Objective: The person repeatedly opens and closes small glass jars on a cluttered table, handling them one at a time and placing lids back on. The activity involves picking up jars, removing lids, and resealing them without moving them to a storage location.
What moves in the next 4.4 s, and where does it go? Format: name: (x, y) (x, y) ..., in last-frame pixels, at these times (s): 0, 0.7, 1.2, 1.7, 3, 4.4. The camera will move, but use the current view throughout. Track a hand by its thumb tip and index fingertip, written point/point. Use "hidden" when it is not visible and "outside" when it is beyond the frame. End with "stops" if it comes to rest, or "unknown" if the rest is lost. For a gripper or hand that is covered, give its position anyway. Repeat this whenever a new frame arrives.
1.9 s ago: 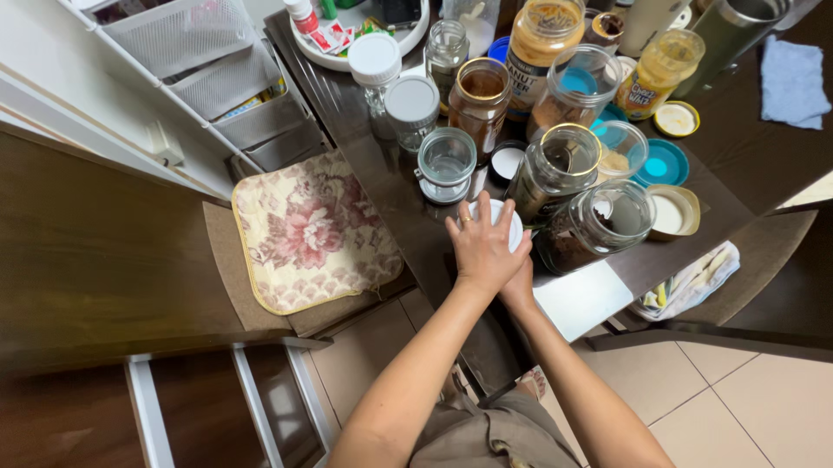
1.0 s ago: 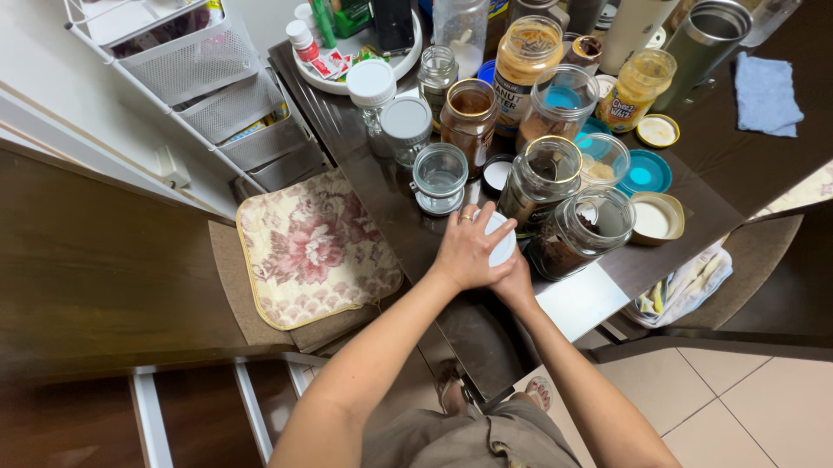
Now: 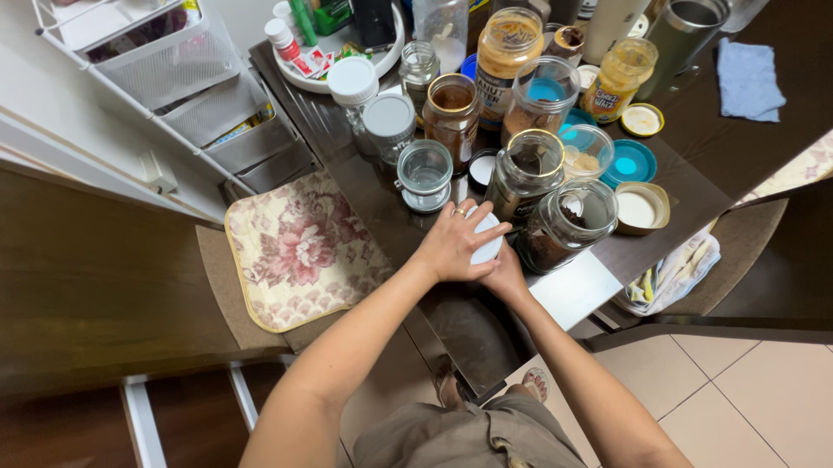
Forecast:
left hand: (493, 266)/(508, 225) (506, 266)/(503, 212) (500, 263)/(511, 224) (508, 255)/(497, 206) (488, 267)/(508, 222) (502, 250)/(500, 210)

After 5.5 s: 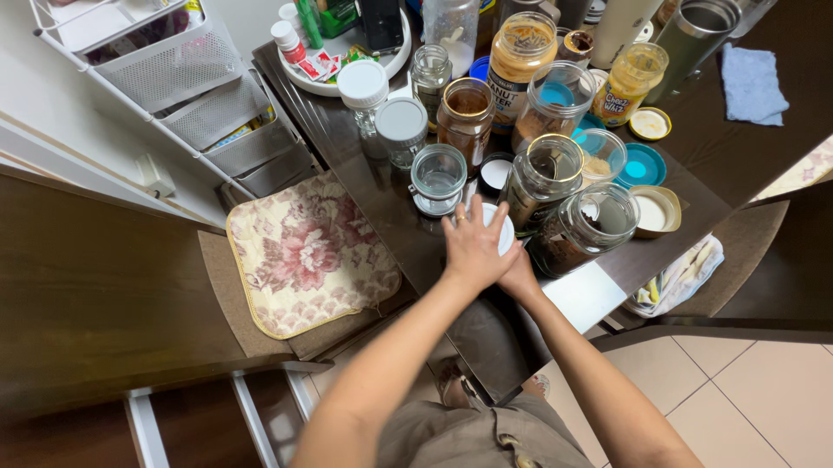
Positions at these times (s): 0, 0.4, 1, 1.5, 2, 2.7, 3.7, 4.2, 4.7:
left hand: (517, 247)/(502, 203) (503, 272)/(515, 213) (517, 245)/(501, 202) (500, 276)/(524, 223) (515, 252)/(510, 212) (510, 260)/(520, 220) (504, 265)/(518, 225) (519, 255)/(505, 206) (509, 265)/(519, 223)

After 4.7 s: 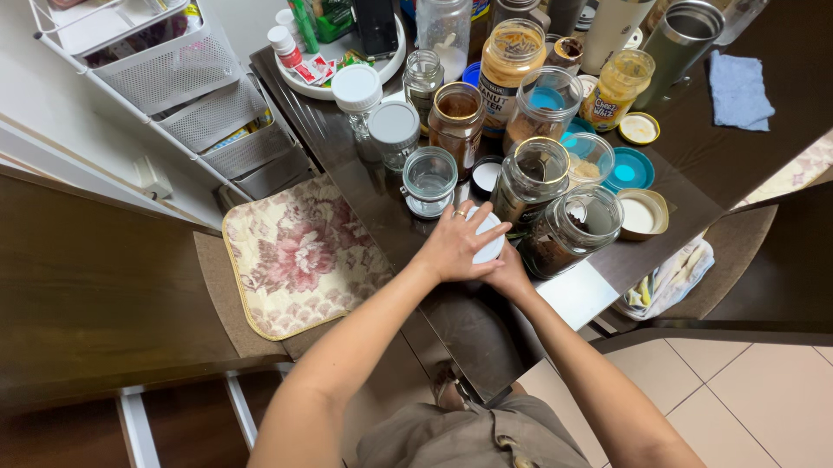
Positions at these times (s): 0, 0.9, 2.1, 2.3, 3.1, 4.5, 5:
left hand: (500, 266)/(509, 224) (468, 276)/(506, 223) (490, 261)/(470, 234) (504, 255)/(467, 234) (496, 259)/(476, 217) (460, 282)/(515, 224) (491, 269)/(470, 225)

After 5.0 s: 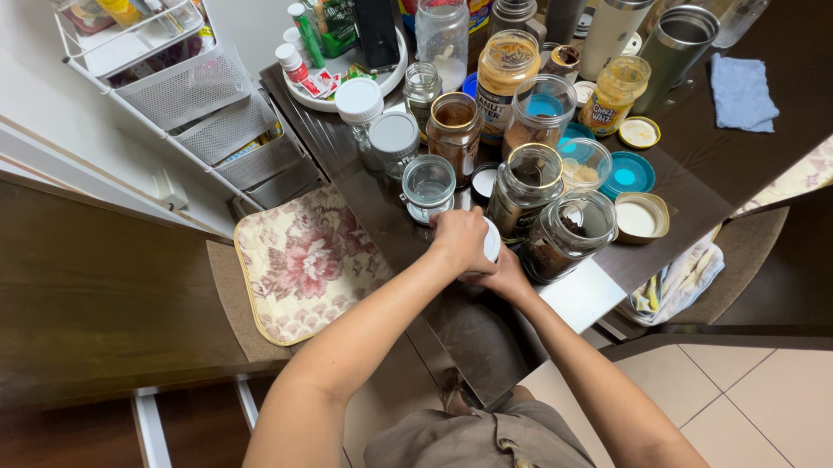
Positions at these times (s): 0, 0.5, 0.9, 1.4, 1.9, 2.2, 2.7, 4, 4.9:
white jar lid: (479, 241) (476, 244) (479, 240) (478, 245) (473, 224) (459, 212) (424, 250) (456, 254) (449, 235)
clear glass jar with white lid: (475, 270) (476, 270) (476, 270) (478, 269) (472, 264) (470, 258) (478, 253) (464, 235) (454, 216)
grey jar lid: (393, 131) (393, 131) (393, 131) (393, 131) (393, 131) (393, 131) (393, 131) (393, 131) (381, 145)
left hand: (488, 272)/(467, 230) (472, 275)/(515, 231) (501, 275)/(475, 219) (476, 269)/(516, 232) (495, 245)/(464, 206) (477, 225)/(459, 201) (420, 230)/(430, 240) (393, 186)/(367, 142) (390, 178)/(392, 121)
right hand: (465, 278)/(477, 240) (467, 280)/(478, 244) (467, 279)/(477, 239) (471, 278)/(483, 244) (465, 280)/(481, 241) (466, 280)/(484, 234) (471, 277)/(492, 230) (459, 267)/(482, 226) (454, 245)/(471, 224)

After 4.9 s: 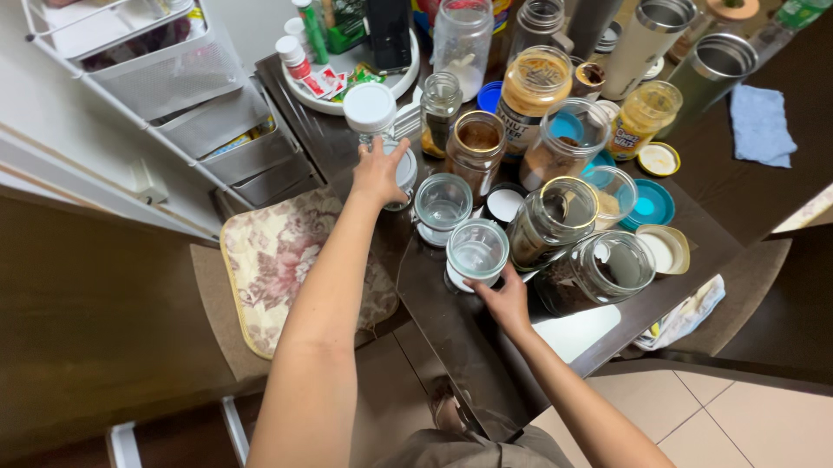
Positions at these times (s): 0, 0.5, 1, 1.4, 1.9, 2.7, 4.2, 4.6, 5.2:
white jar lid: (467, 274) (463, 269) (456, 255) (445, 242) stops
clear glass jar with white lid: (475, 255) (469, 246) (460, 231) (449, 219) stops
grey jar lid: (394, 166) (380, 215) (407, 253) (432, 279) (455, 293) (499, 296) (498, 292) (497, 294) (499, 287)
clear glass jar with grey lid: (397, 194) (385, 244) (410, 279) (435, 304) (456, 319) (495, 309) (495, 308) (492, 307) (495, 300)
open clear glass jar: (442, 207) (442, 207) (442, 207) (410, 183) stops
left hand: (402, 202)/(408, 140) (388, 250)/(393, 190) (413, 290)/(421, 226) (434, 317)/(451, 254) (456, 332)/(475, 270) (520, 325)/(528, 286) (527, 326)/(522, 268) (515, 328)/(530, 286) (531, 300)/(512, 258)
right hand: (470, 281)/(487, 258) (462, 271)/(486, 237) (455, 257)/(480, 221) (448, 245)/(469, 210) (468, 258)/(479, 219) (490, 318)/(499, 282) (489, 314)/(502, 278) (486, 316)/(501, 283) (494, 307)/(499, 292)

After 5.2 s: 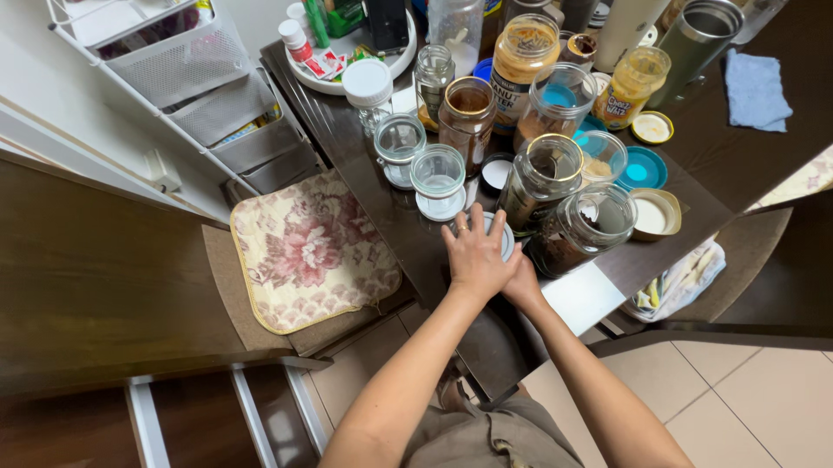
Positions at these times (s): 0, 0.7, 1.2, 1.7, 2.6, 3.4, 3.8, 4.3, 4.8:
left hand: (518, 249)/(499, 210) (507, 269)/(518, 233) (520, 249)/(503, 207) (501, 274)/(522, 234) (503, 281)/(523, 229) (525, 256)/(502, 208) (501, 278)/(521, 230) (516, 246)/(498, 205) (500, 282)/(526, 229)
right hand: (487, 267)/(493, 254) (482, 270)/(492, 242) (484, 267)/(489, 251) (478, 273)/(491, 242) (479, 273)/(494, 235) (481, 266)/(496, 232) (475, 274)/(492, 237) (479, 264)/(486, 250) (479, 273)/(494, 234)

